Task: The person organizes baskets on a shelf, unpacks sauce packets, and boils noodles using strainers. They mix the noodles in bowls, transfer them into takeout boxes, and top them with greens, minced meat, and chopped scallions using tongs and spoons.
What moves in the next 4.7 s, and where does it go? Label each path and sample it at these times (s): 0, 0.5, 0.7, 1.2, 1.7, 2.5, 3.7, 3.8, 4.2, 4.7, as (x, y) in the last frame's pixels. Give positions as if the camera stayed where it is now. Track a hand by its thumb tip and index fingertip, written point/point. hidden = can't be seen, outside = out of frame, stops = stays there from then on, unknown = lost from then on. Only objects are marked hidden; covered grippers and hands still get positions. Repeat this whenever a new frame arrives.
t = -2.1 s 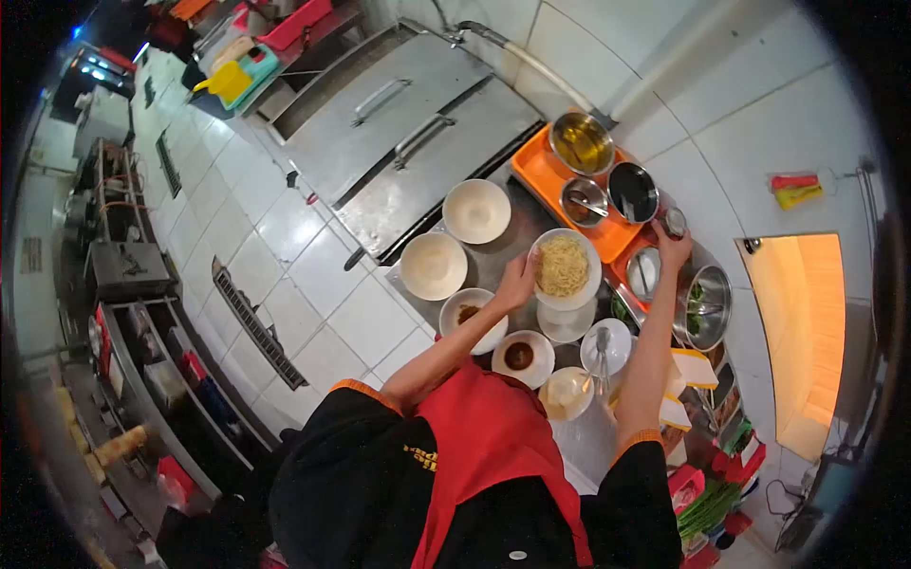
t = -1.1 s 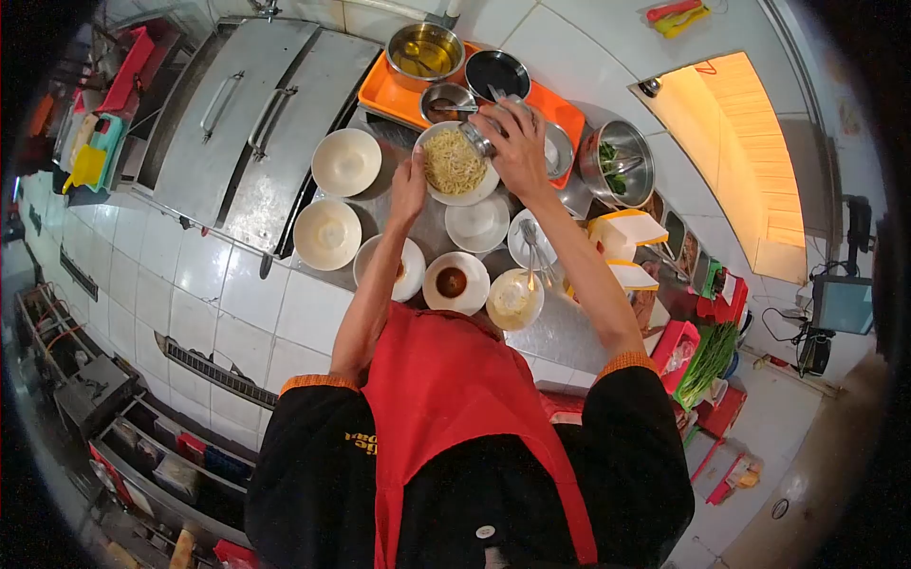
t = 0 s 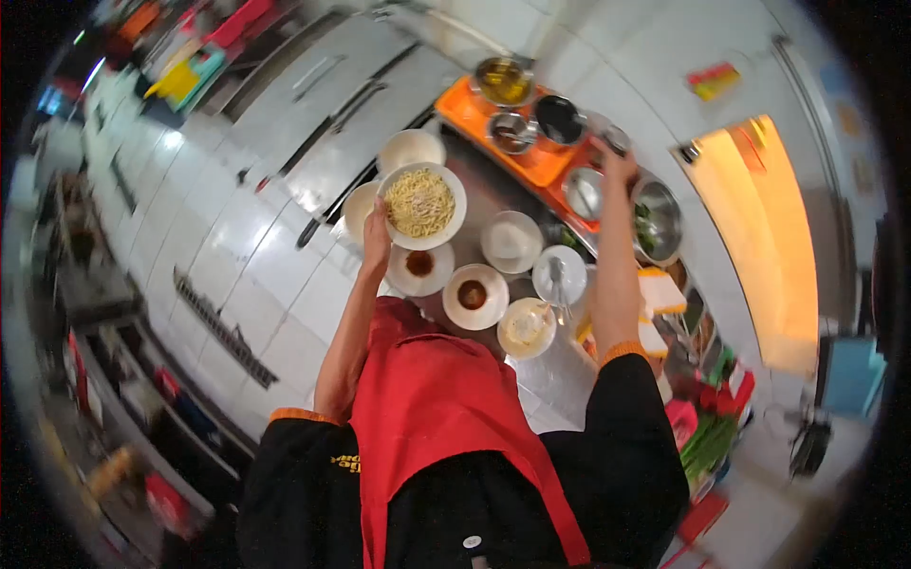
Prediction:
white mixing bowl: (421, 205) (295, 286) (262, 272) (207, 226) (201, 220) (199, 220) (376, 195) (405, 185) (453, 161) (446, 158)
steel boiler lid with handle: (320, 83) (320, 83) (320, 83) (320, 83) (320, 83) (297, 82) (295, 70) stops
small metal sauce spoon: (514, 135) (514, 135) hidden hidden hidden hidden (512, 136) (514, 136) (477, 153) (508, 141)
portion of yellow noodles: (419, 203) (293, 284) (260, 269) (207, 223) (201, 218) (199, 217) (376, 190) (405, 183) (451, 159) (444, 156)
left hand: (374, 194)/(396, 196) (255, 299)/(274, 282) (228, 283)/(246, 268) (177, 233)/(195, 227) (173, 228)/(192, 224) (172, 228)/(192, 222) (340, 169)/(357, 175) (370, 162)/(385, 173) (419, 141)/(436, 155) (414, 139)/(430, 150)
right hand: (592, 134)/(613, 134) (464, 302)/(453, 304) (416, 295)/(397, 285) (371, 16)/(386, 4) (385, 1)/(388, 10) (294, 53)/(296, 60) (522, 139)/(523, 136) (523, 140)/(521, 138) (501, 152)/(500, 148) (507, 150)/(506, 147)

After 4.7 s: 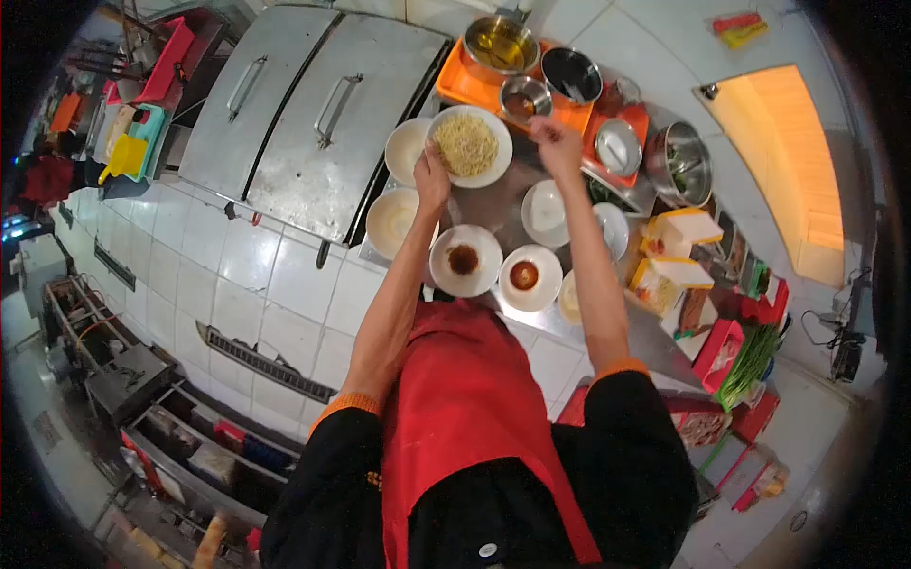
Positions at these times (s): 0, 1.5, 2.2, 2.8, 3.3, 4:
white mixing bowl: (468, 147) (504, 120) (515, 105) (469, 120) (519, 187) (559, 217)
metal sauce spoon: (575, 91) (584, 94) (558, 102) (577, 96) stops
portion of yellow noodles: (465, 145) (502, 118) (513, 102) (468, 119) (518, 185) (558, 216)
left hand: (428, 137)/(444, 141) (464, 99)/(479, 109) (480, 81)/(492, 94) (430, 102)/(433, 113) (494, 153)/(496, 166) (546, 174)/(543, 193)
right hand: (532, 123)/(529, 119) (611, 97)/(606, 100) (594, 129)/(595, 127) (605, 183)/(608, 181) (632, 246)/(631, 236) (623, 239)/(626, 236)

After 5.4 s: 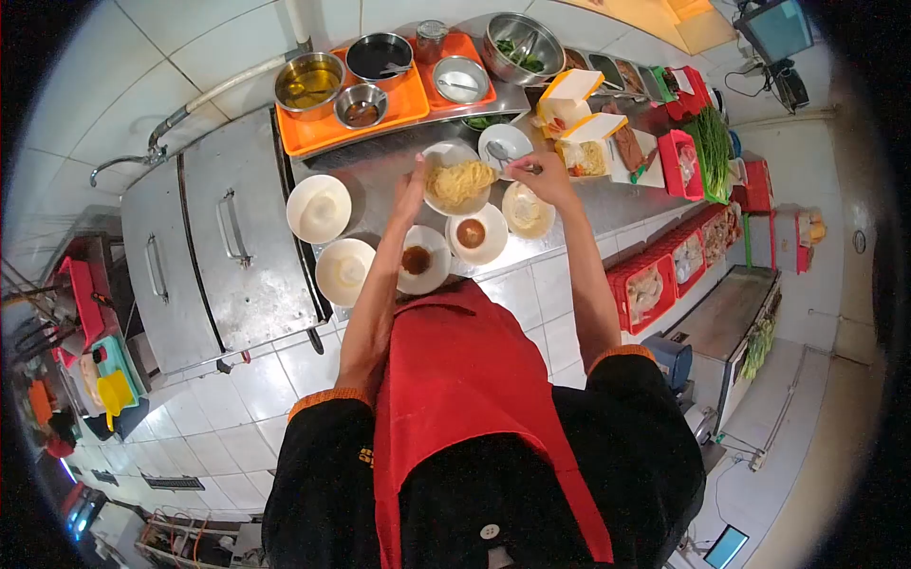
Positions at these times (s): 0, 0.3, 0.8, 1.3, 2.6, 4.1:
white mixing bowl: (454, 178) (460, 179) (463, 180) (480, 173) (560, 130) (550, 142)
metal fork: (501, 171) (508, 164) (511, 173) (533, 157) (594, 118) (587, 126)
portion of yellow noodles: (461, 179) (455, 176) (463, 179) (477, 171) (569, 130) (556, 136)
left hand: (419, 151)/(431, 167) (423, 150)/(437, 166) (435, 151)/(446, 165) (450, 143)/(462, 159) (537, 105)/(542, 121) (523, 120)/(526, 130)
right hand: (506, 167)/(509, 164) (516, 159)/(521, 157) (531, 167)/(536, 164) (551, 152)/(553, 149) (608, 111)/(609, 109) (600, 125)/(599, 123)

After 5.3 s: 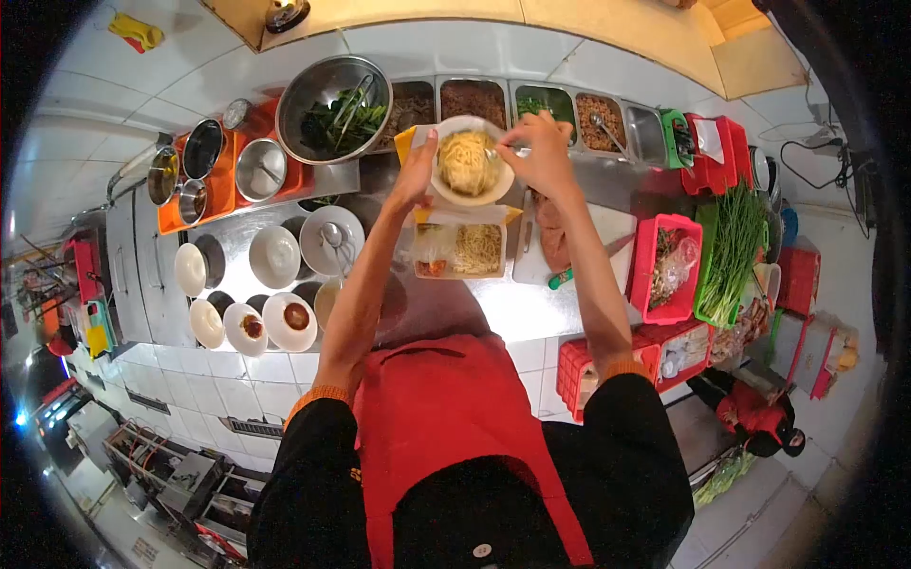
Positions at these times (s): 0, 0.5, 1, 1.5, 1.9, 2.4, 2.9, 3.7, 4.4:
white mixing bowl: (471, 161) (462, 163) (444, 165) (457, 164) (451, 158) (450, 166) (323, 236) (226, 263) (226, 264)
metal fork: (492, 149) (504, 179) (504, 177) (506, 177) (514, 190) (517, 192) (485, 185) (295, 264) (235, 298)
portion of yellow noodles: (467, 161) (469, 177) (466, 183) stops
left hand: (427, 128)/(439, 139) (467, 147)/(440, 137) (452, 129)/(426, 136) (472, 142)/(436, 137) (475, 147)/(438, 138) (468, 154)/(436, 138) (268, 231)/(288, 233) (206, 270)/(219, 276) (294, 177)/(308, 172)
right hand: (506, 145)/(510, 141) (506, 161)/(506, 159) (500, 152)/(504, 149) (500, 162)/(504, 158) (501, 172)/(505, 168) (508, 174)/(510, 171) (501, 167)/(502, 168) (366, 255)/(367, 249) (385, 249)/(386, 236)

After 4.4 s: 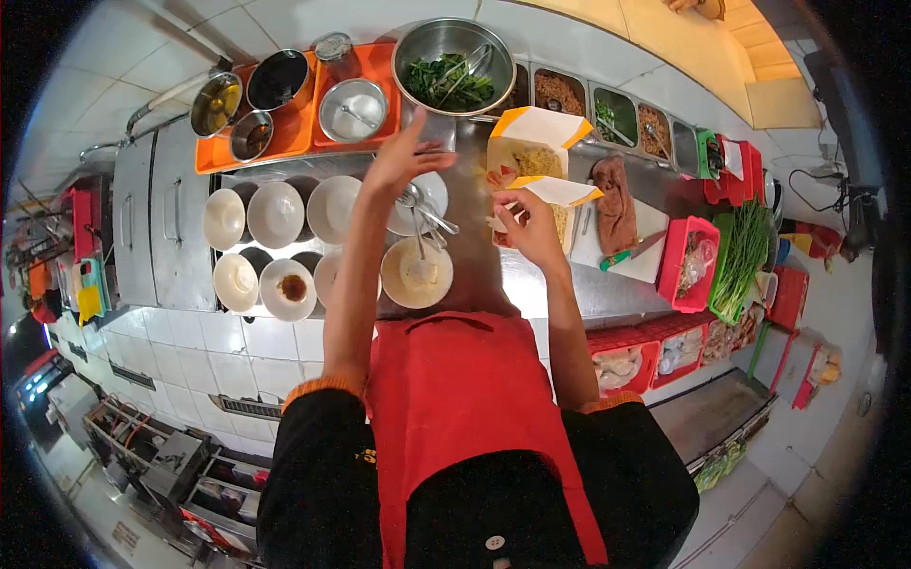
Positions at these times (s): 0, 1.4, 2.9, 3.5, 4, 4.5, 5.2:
steel bowl of greens: (454, 68) (484, 199) (441, 169) (461, 168) (481, 180) (482, 180) (440, 174)
metal tongs: (467, 71) (504, 207) (580, 163) (570, 159) (494, 208) (496, 213) (568, 155)
left hand: (417, 119)/(420, 120) (446, 236)/(423, 205) (408, 211)/(394, 187) (422, 207)/(399, 181) (440, 215)/(422, 186) (442, 216)/(427, 192) (405, 215)/(397, 193)
right hand: (500, 207)/(500, 196) (523, 214)/(522, 205) (598, 163)/(595, 179) (580, 163)/(581, 166) (511, 215)/(513, 207) (517, 219)/(517, 210) (583, 154)/(584, 161)

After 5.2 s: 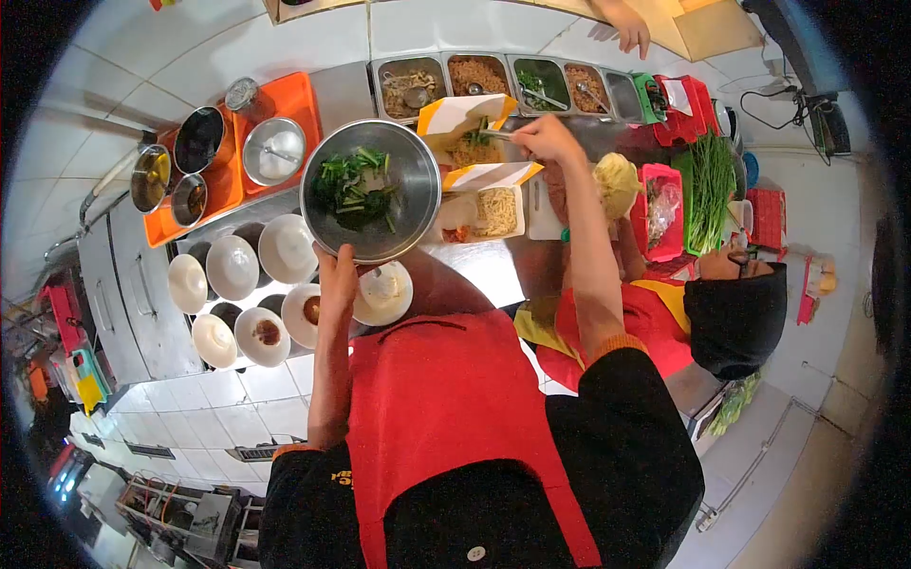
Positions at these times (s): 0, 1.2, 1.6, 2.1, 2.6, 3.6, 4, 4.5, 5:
steel bowl of greens: (370, 191) (419, 213) (425, 216) (433, 226) (372, 215) (427, 222) (416, 213) (357, 215) (379, 229)
metal tongs: (501, 135) (430, 232) (441, 236) (438, 245) (526, 220) (428, 240) (447, 239) (523, 207) (494, 224)
left hand: (344, 242)/(333, 221) (379, 258)/(360, 235) (387, 262)/(369, 238) (394, 264)/(378, 239) (352, 261)/(339, 237) (391, 263)/(371, 243) (384, 257)/(370, 239) (335, 267)/(324, 246) (356, 276)/(335, 257)
right hand: (512, 131)/(514, 138) (435, 240)/(436, 225) (448, 245)/(452, 232) (445, 253)/(449, 246) (534, 231)/(532, 251) (429, 251)/(435, 234) (460, 249)/(460, 240) (525, 213)/(530, 206) (508, 237)/(511, 218)

